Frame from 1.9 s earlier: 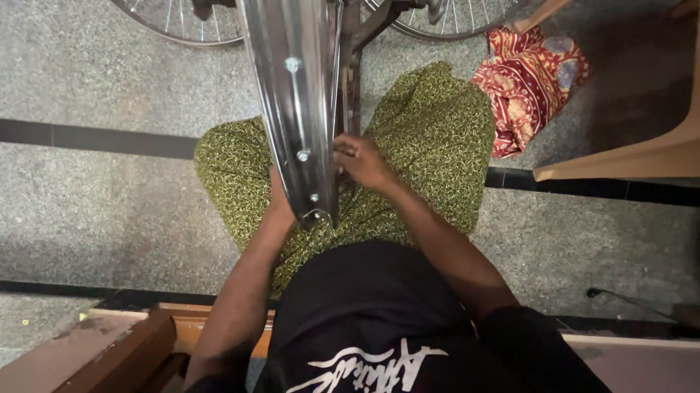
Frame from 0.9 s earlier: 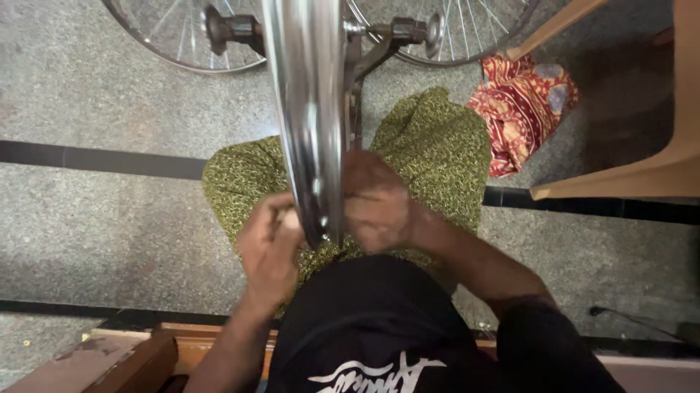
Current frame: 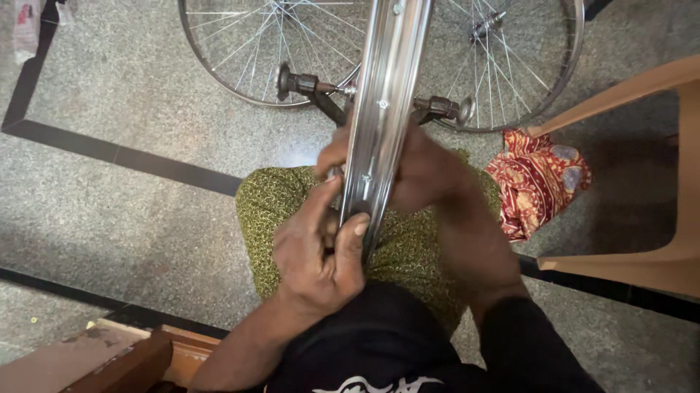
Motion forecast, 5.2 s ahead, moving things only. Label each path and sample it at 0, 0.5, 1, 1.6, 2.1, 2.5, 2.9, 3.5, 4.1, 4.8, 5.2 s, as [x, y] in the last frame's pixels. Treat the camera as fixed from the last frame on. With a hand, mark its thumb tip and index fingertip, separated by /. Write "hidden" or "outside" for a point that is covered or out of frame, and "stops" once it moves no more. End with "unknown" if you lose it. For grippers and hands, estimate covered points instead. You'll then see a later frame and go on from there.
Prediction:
chrome bicycle wheel: [380, 115] [373, 121] [358, 147] [360, 140] stops
small round metal spoke wrench: [334, 174] [399, 166] [440, 161] [395, 200] [391, 194] [389, 194] [389, 194] [391, 191] [390, 201] hidden hidden
left hand: [358, 217]/[328, 183] [353, 202]/[314, 166] [320, 40]/[322, 34] [326, 208]/[329, 211] [341, 189]/[346, 197] [339, 188]/[345, 195] [341, 188]/[347, 194] [341, 187]/[345, 192] [341, 186]/[345, 190] stops
right hand: [341, 199]/[317, 163] [328, 161]/[351, 136] [442, 178]/[446, 172] [392, 196]/[396, 195] [389, 199]/[394, 202] [385, 197]/[391, 199] [384, 198]/[391, 200] [392, 190]/[391, 191] [391, 204]/[391, 192] [369, 246]/[366, 240] [363, 252]/[364, 238]

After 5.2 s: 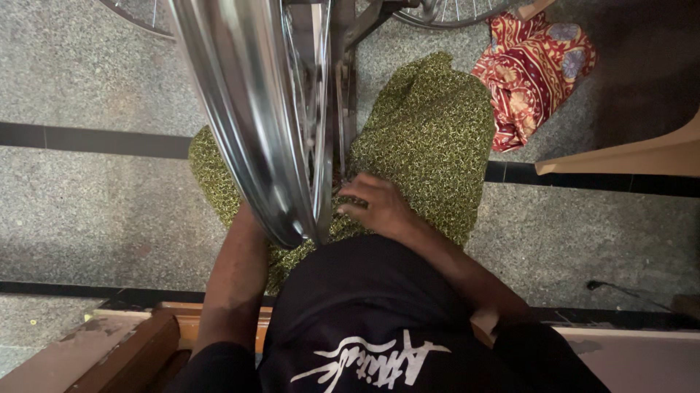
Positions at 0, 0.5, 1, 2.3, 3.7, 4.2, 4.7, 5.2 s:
chrome bicycle wheel: [258, 107] [258, 107] [258, 107] [252, 117] [65, 73] hidden hidden hidden
small round metal spoke wrench: hidden [336, 186] [343, 221] hidden hidden hidden hidden hidden
left hand: [303, 135]/[309, 135] [303, 135]/[309, 133] [302, 135]/[308, 131] [308, 171]/[311, 158] [135, 135]/[96, 11] [156, 156]/[112, 28] [159, 157]/[121, 56] [201, 232]/[161, 157]
right hand: [340, 211]/[340, 195] [333, 198]/[332, 191] [331, 263]/[341, 233] [348, 189]/[338, 176] [192, 136]/[248, 134] [204, 112]/[207, 80] [196, 162]/[246, 147] [267, 2]/outside

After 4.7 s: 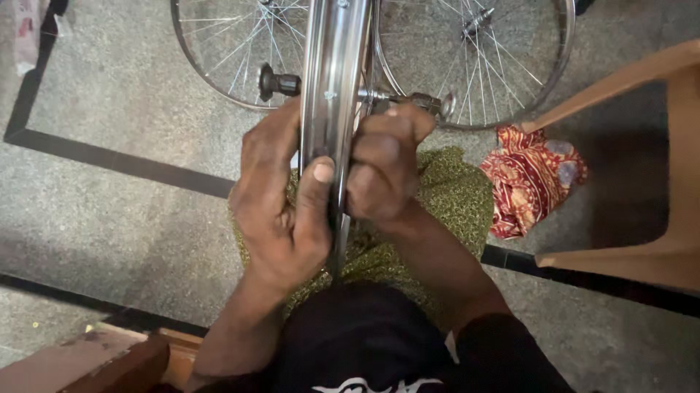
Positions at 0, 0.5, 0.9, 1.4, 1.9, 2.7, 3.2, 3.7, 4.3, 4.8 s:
chrome bicycle wheel: [329, 120] [338, 122] [356, 123] [365, 128] [369, 121] [368, 111] [342, 121] [355, 121] [362, 118] [356, 119]
left hand: [320, 160]/[312, 111] [319, 210]/[312, 163] [339, 226]/[326, 200] [350, 233]/[333, 205] [348, 231]/[339, 207] [348, 229]/[335, 207] [324, 204]/[316, 156] [338, 179]/[330, 134] [345, 178]/[337, 132] [346, 181]/[336, 124]
right hand: [312, 174]/[341, 170] [368, 94]/[371, 82] [341, 109]/[345, 99] [388, 125]/[394, 124] [369, 116]/[343, 98] [425, 117]/[425, 108] [352, 205]/[342, 192] [352, 198]/[354, 170] [319, 199]/[329, 169] [328, 198]/[345, 183]

